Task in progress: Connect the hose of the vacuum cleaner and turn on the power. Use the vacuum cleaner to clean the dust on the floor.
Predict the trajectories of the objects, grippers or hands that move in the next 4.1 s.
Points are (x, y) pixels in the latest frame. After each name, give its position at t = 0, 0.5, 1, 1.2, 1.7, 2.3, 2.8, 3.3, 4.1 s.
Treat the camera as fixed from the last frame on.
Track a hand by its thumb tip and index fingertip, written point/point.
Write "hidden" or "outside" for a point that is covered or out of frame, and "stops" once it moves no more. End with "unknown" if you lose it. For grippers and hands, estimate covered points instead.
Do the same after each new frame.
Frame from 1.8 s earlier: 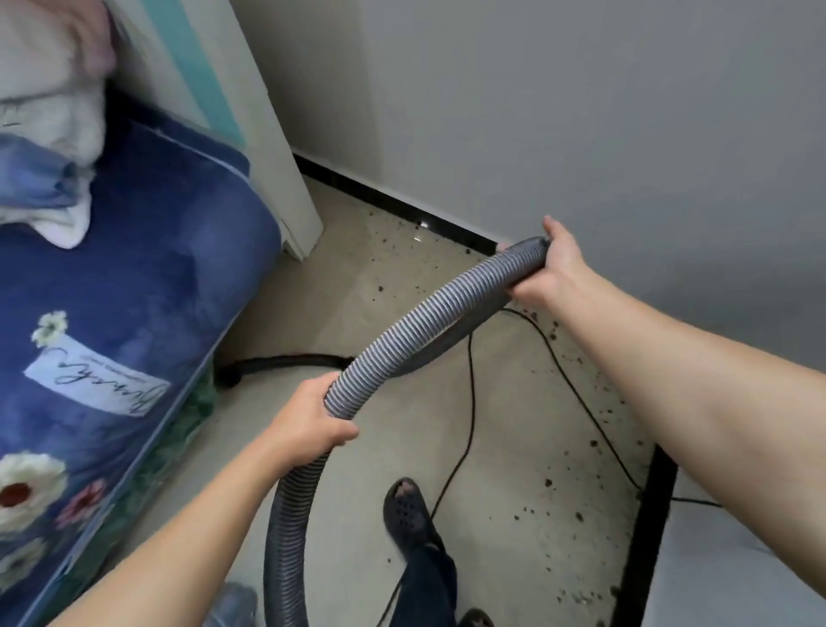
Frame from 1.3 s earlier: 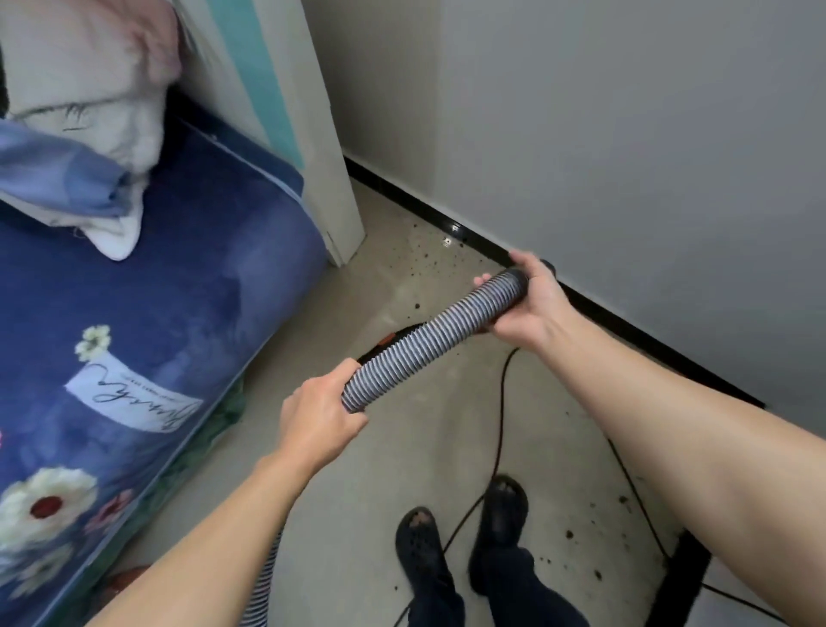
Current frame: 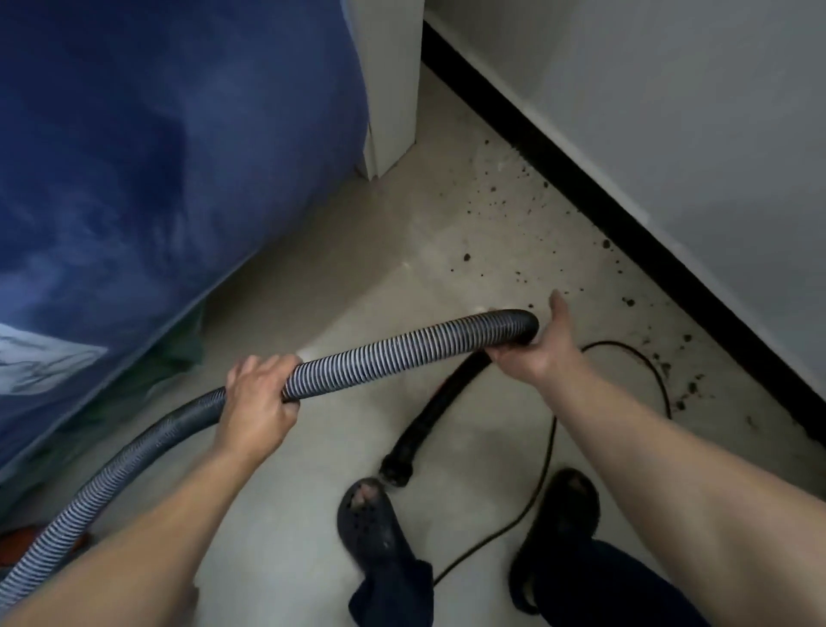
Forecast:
grey ribbed vacuum hose with black handle and brush nozzle: (400, 352) (391, 318) (383, 286) (403, 251) (364, 307) (339, 341) (349, 289) (344, 286) (303, 325)
left hand: (284, 405)/(295, 381) (333, 350)/(330, 323) (303, 320)/(300, 296) (351, 276)/(351, 256) (360, 343)/(361, 302) (321, 363)/(330, 343) (342, 319)/(341, 293) (345, 317)/(338, 287) (286, 360)/(296, 334)
right hand: (542, 284)/(494, 319) (406, 289)/(407, 298) (463, 245)/(464, 249) (493, 208)/(496, 213) (418, 263)/(427, 264) (405, 309)/(407, 312) (405, 240)/(407, 240) (379, 220)/(383, 221) (363, 268)/(365, 274)

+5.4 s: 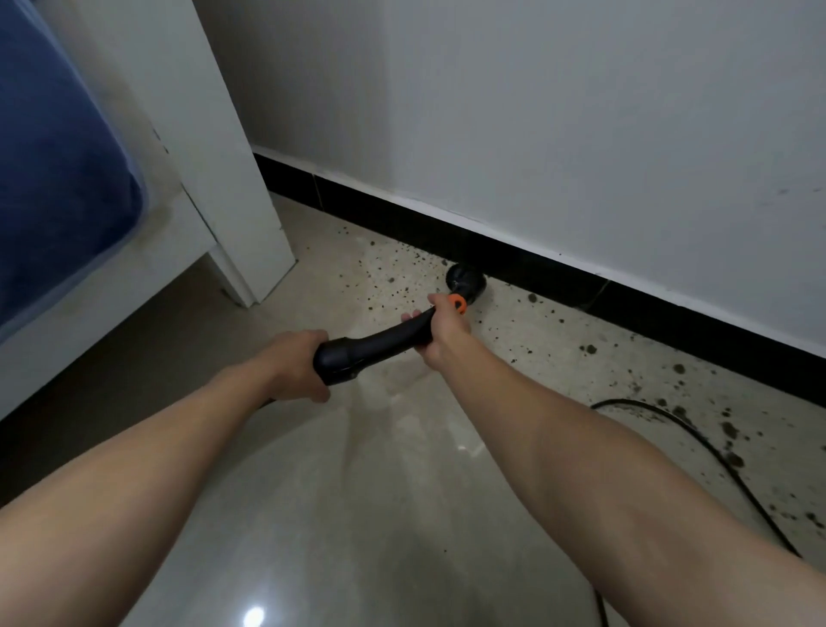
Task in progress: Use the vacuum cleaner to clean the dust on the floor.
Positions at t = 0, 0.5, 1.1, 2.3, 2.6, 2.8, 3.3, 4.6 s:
grey ribbed vacuum hose with black handle and brush nozzle: (341, 359) (341, 385) (261, 445) (272, 436) (219, 467) (240, 442) (333, 357) (296, 358)
left hand: (325, 398)/(332, 363) (316, 426)/(330, 388) (209, 495)/(240, 460) (233, 480)/(261, 444) (171, 517)/(208, 475) (197, 497)/(229, 456) (319, 402)/(322, 371) (288, 395)/(282, 363)
right hand: (420, 298)/(424, 307) (424, 327)/(428, 335) (367, 378)/(367, 392) (375, 373)/(376, 385) (338, 399)/(338, 413) (341, 365)/(349, 379) (383, 281)/(399, 294) (358, 292)/(370, 301)

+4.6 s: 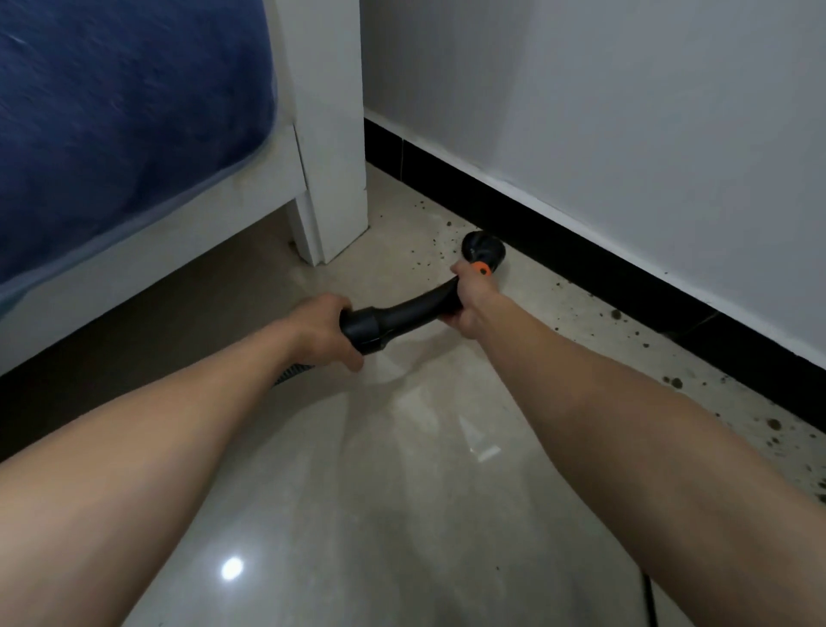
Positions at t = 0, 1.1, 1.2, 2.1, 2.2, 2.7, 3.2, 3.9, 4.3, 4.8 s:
grey ribbed vacuum hose with black handle and brush nozzle: (369, 328) (277, 426) (253, 427) (340, 365) (332, 371) (357, 394) (295, 389) (375, 310) (369, 309) (363, 390)
left hand: (361, 367)/(358, 331) (220, 475)/(253, 441) (197, 483)/(230, 444) (329, 411)/(332, 389) (320, 422)/(326, 399) (330, 457)/(333, 430) (266, 447)/(272, 407) (373, 346)/(365, 328) (372, 353)/(355, 335) (337, 433)/(346, 396)
right hand: (444, 272)/(451, 284) (394, 378)/(393, 392) (375, 368)/(376, 384) (399, 281)/(411, 287) (392, 285)/(403, 289) (430, 322)/(442, 330) (364, 325)/(365, 339) (399, 236)/(405, 244) (374, 233)/(381, 241) (411, 309)/(411, 319)

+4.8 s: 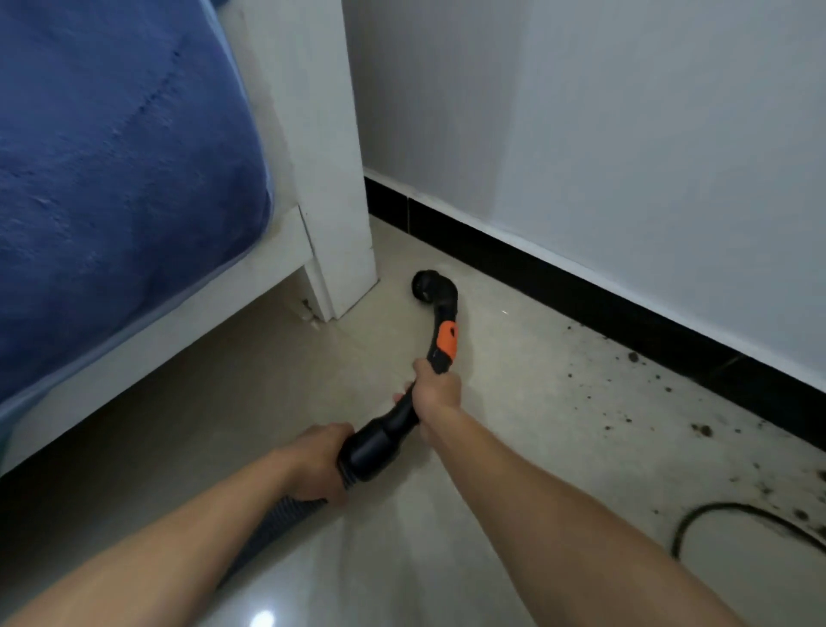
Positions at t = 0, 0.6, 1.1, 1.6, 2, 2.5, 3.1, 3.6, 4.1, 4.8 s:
grey ribbed vacuum hose with black handle and brush nozzle: (369, 450) (362, 487) (390, 500) (408, 435) (446, 400) (384, 438) (411, 487) (443, 450) (487, 420) (437, 452)
left hand: (343, 497)/(352, 457) (328, 536)/(349, 487) (349, 513)/(381, 496) (376, 473)/(399, 446) (422, 437)/(436, 404) (346, 473)/(373, 447) (363, 501)/(394, 483) (395, 479)/(423, 457) (462, 453)/(476, 422) (401, 489)/(420, 458)
right hand: (416, 365)/(417, 375) (495, 433)/(479, 446) (515, 500)/(506, 512) (512, 387)/(513, 403) (541, 355)/(538, 368) (491, 396)/(486, 411) (543, 505)/(529, 519) (563, 426)/(559, 444) (598, 385)/(590, 397) (554, 416)/(547, 429)

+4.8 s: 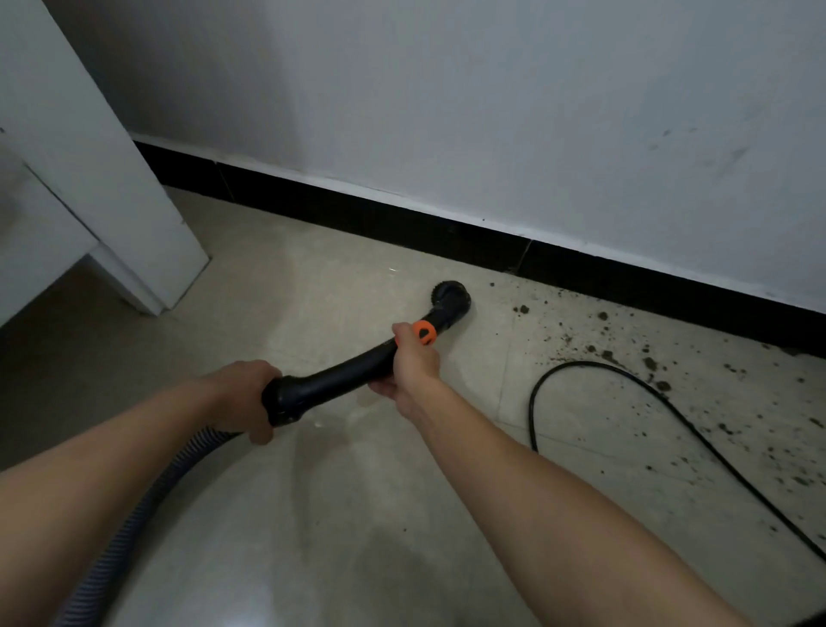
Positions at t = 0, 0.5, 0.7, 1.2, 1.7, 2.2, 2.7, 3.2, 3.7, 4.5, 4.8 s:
grey ribbed vacuum hose with black handle and brush nozzle: (290, 397) (320, 420) (354, 409) (397, 366) (312, 414) (198, 466) (365, 408) (426, 379) (389, 381) (328, 338) (376, 360)
left hand: (262, 442)/(279, 409) (275, 443)/(303, 421) (313, 434)/(337, 408) (381, 403)/(383, 371) (278, 453)/(299, 426) (144, 503)/(185, 468) (319, 426)/(347, 404) (405, 418)/(413, 389) (368, 425)/(373, 398) (316, 386)/(322, 352) (349, 395)/(364, 367)
right hand: (389, 329)/(390, 344) (442, 405)/(426, 420) (475, 392)/(462, 406) (488, 304)/(482, 323) (423, 350)/(416, 367) (338, 409)/(331, 428) (492, 407)/(479, 423) (524, 324)/(515, 341) (479, 310)/(474, 328) (418, 244)/(425, 263) (487, 317)/(482, 337)

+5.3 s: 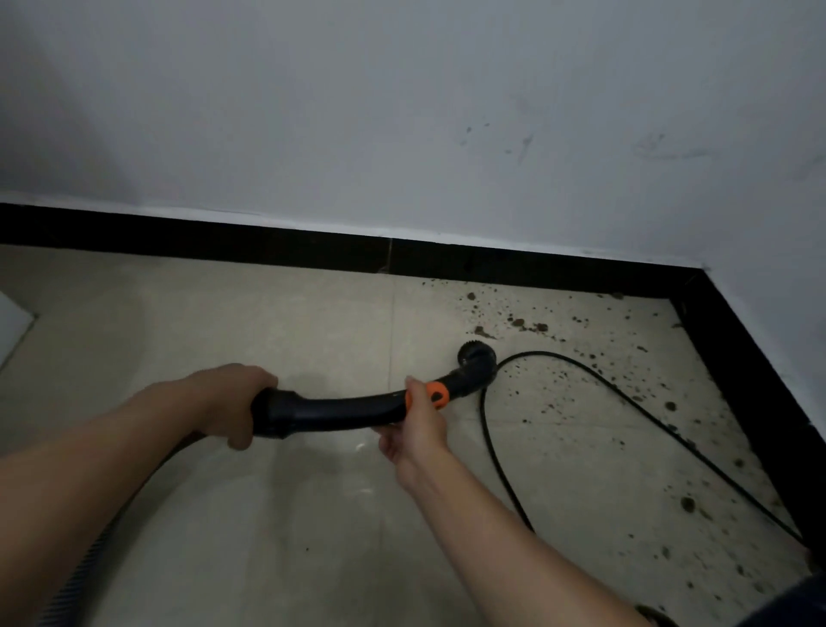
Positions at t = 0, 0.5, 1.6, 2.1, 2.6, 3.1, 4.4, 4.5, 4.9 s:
grey ribbed vacuum hose with black handle and brush nozzle: (280, 412) (358, 363) (252, 450) (371, 390) (400, 368) (328, 399) (286, 421) (237, 444) (235, 474)
left hand: (236, 444)/(264, 416) (341, 399)/(342, 370) (202, 474)/(234, 448) (348, 423)/(358, 394) (390, 404)/(390, 381) (297, 432)/(315, 405) (261, 453)/(281, 413) (209, 467)/(236, 440) (218, 472)/(235, 457)
right hand: (399, 384)/(391, 401) (439, 302)/(436, 320) (376, 436)/(368, 454) (474, 347)/(473, 367) (478, 305)/(478, 320) (441, 362)/(437, 383) (386, 358)/(381, 379) (347, 401)/(342, 423) (330, 499)/(315, 520)

